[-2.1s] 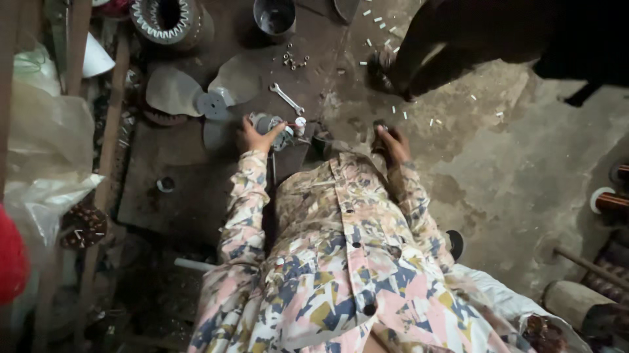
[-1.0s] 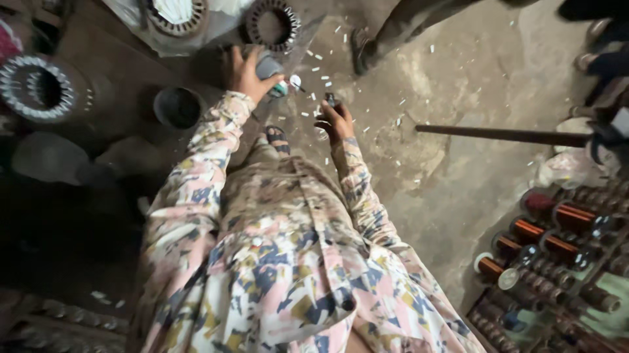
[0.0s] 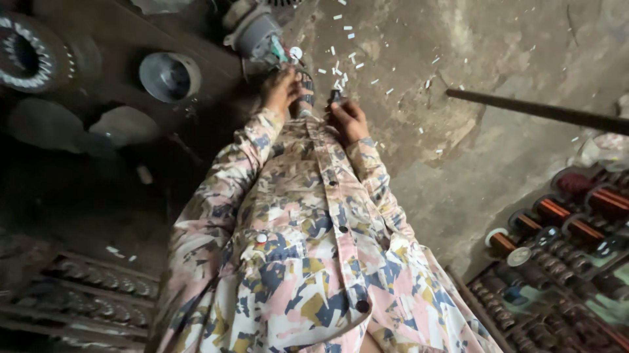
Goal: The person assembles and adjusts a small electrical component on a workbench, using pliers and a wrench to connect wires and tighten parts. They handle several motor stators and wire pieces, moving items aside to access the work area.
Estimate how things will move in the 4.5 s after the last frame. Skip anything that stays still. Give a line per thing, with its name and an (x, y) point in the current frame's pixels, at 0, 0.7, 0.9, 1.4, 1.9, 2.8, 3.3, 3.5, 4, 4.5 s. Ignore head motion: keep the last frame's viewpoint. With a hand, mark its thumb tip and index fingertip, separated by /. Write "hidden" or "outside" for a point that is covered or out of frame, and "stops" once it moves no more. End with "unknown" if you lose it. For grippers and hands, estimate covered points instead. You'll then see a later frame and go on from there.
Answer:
black electrical tape roll: (335, 97) (354, 89) (356, 89) (340, 45) (328, 31) (290, 47) (288, 46) (289, 46) (293, 52) (308, 49)
left hand: (293, 73)/(294, 72) (321, 76)/(321, 71) (327, 81)/(326, 71) (317, 63)/(313, 59) (303, 52)/(301, 47) (280, 66)/(272, 65) (278, 73)/(277, 61) (275, 68)/(274, 62) (267, 51)/(264, 52) (301, 40)/(305, 36)
right hand: (337, 105)/(335, 105) (353, 99)/(352, 97) (357, 99)/(353, 93) (326, 61)/(337, 50) (315, 46)/(324, 37) (278, 59)/(283, 37) (281, 63)/(288, 40) (279, 59)/(292, 43) (281, 55)/(288, 41) (306, 62)/(307, 47)

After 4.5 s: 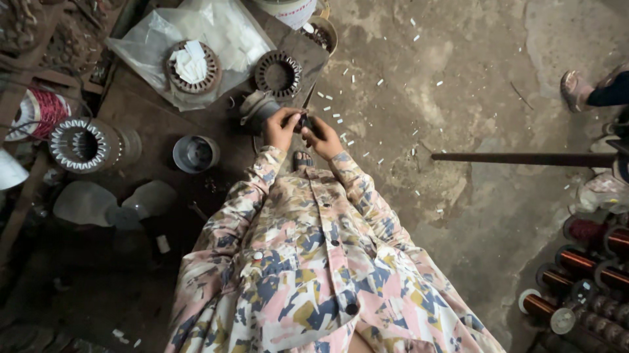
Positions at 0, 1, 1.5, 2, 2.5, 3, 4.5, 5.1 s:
black electrical tape roll: (305, 122) (307, 112) (315, 127) (316, 118) (313, 131) (316, 129) (324, 110) (318, 114)
left hand: (297, 115)/(300, 112) (304, 127)/(300, 118) (308, 123)/(310, 116) (309, 126)/(310, 124) (307, 123)/(307, 116) (309, 123)/(309, 121) (307, 127)/(308, 117) (312, 125)/(310, 120)
right hand: (304, 131)/(303, 120) (318, 126)/(314, 112) (312, 137)/(312, 128) (317, 132)/(316, 119) (309, 138)/(314, 134) (309, 132)/(311, 125) (348, 100)/(331, 107) (328, 107)/(320, 113)

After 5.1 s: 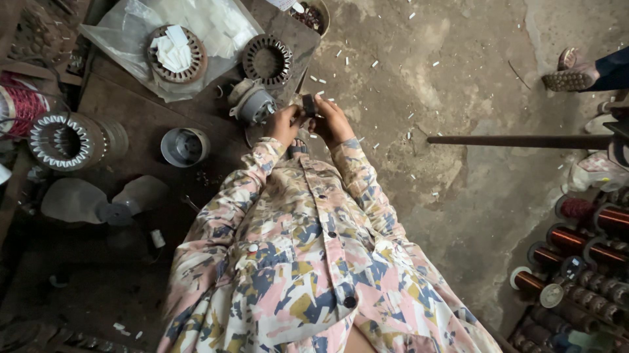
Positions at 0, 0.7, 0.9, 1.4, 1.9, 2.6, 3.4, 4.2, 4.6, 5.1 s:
black electrical tape roll: (309, 105) (298, 106) (296, 102) (299, 97) (304, 112) (305, 114) (296, 104) (305, 119) (305, 120) (311, 107)
left hand: (303, 115)/(301, 110) (293, 111)/(293, 109) (292, 111)/(293, 109) (295, 110)/(294, 108) (298, 109)/(295, 108) (294, 118)/(295, 111) (291, 127)/(290, 121) (295, 123)/(288, 119) (293, 124)/(288, 123) (289, 114)/(287, 114)
right hand: (319, 97)/(311, 103) (302, 118)/(299, 104) (305, 115)/(299, 99) (308, 105)/(301, 98) (302, 124)/(304, 113) (304, 118)/(301, 109) (306, 120)/(296, 115) (300, 124)/(299, 116) (297, 131)/(298, 120) (304, 120)/(308, 110)

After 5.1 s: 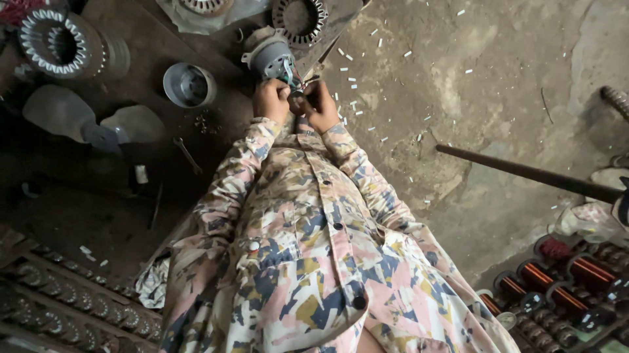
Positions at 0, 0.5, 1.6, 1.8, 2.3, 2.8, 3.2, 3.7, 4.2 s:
black electrical tape roll: (311, 88) (294, 85) (300, 84) (299, 82) (296, 81) (292, 75) (288, 80) (298, 81) (288, 84)
left hand: (286, 89)/(284, 88) (282, 71)/(281, 66) (283, 69)/(282, 63) (281, 65)/(280, 61) (282, 64)/(280, 60) (277, 60)/(276, 56) (278, 62)/(272, 60) (277, 67)/(275, 67) (277, 67)/(269, 64)
right hand: (300, 100)/(307, 91) (302, 82)/(308, 78) (288, 78)/(291, 75) (287, 77)/(289, 75) (283, 73)/(289, 76) (277, 69)/(287, 73) (277, 79)/(286, 84) (286, 73)/(294, 78) (274, 79)/(283, 88)

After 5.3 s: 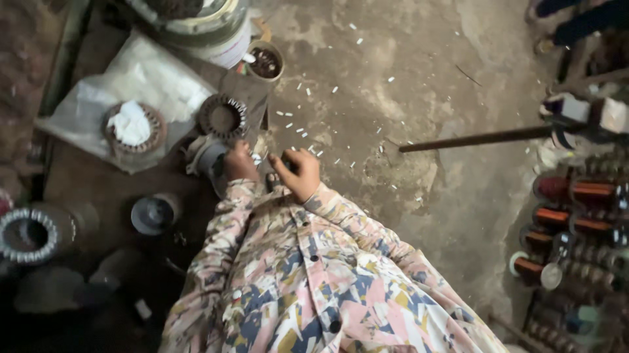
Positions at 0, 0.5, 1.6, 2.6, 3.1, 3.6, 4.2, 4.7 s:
black electrical tape roll: (290, 163) (301, 149) (267, 169) hidden hidden hidden hidden hidden
white electrical cable: hidden hidden hidden hidden (260, 157) (262, 127) (268, 129) (241, 165)
left hand: (245, 146)/(246, 145) (249, 168)/(246, 159) (256, 186)/(253, 188) (259, 172)/(251, 172) (277, 160)/(278, 157) (263, 131)/(272, 134) (267, 144)/(267, 138) (233, 184)/(238, 179)
right hand: (272, 159)/(287, 165) (286, 149)/(291, 155) (262, 168)/(255, 160) (245, 159)/(245, 160) (258, 138)/(264, 148) (324, 84)/(318, 98) (275, 148)/(272, 143) (232, 141)/(233, 149)

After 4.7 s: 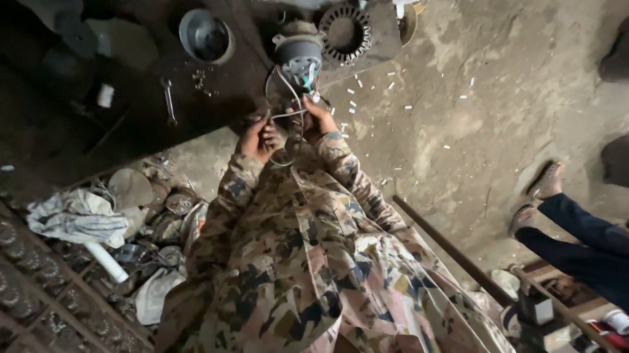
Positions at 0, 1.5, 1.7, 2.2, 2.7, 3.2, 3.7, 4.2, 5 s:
white electrical cable: (289, 114) hidden hidden (311, 110) (323, 114) (345, 127) (346, 117) hidden hidden
left hand: (265, 114)/(273, 116) (300, 98)/(305, 93) (309, 103)/(313, 99) (295, 90)/(299, 90) (284, 95)/(289, 98) (330, 120)/(331, 106) (343, 129)/(343, 123) (335, 132)/(334, 127) (310, 139)/(303, 141)
right hand: (308, 95)/(300, 99) (313, 115)/(323, 99) (319, 124)/(327, 99) (321, 112)/(329, 97) (349, 119)/(361, 106) (347, 122)/(359, 112) (358, 114)/(362, 111) (347, 121)/(340, 118) (335, 106)/(326, 107)

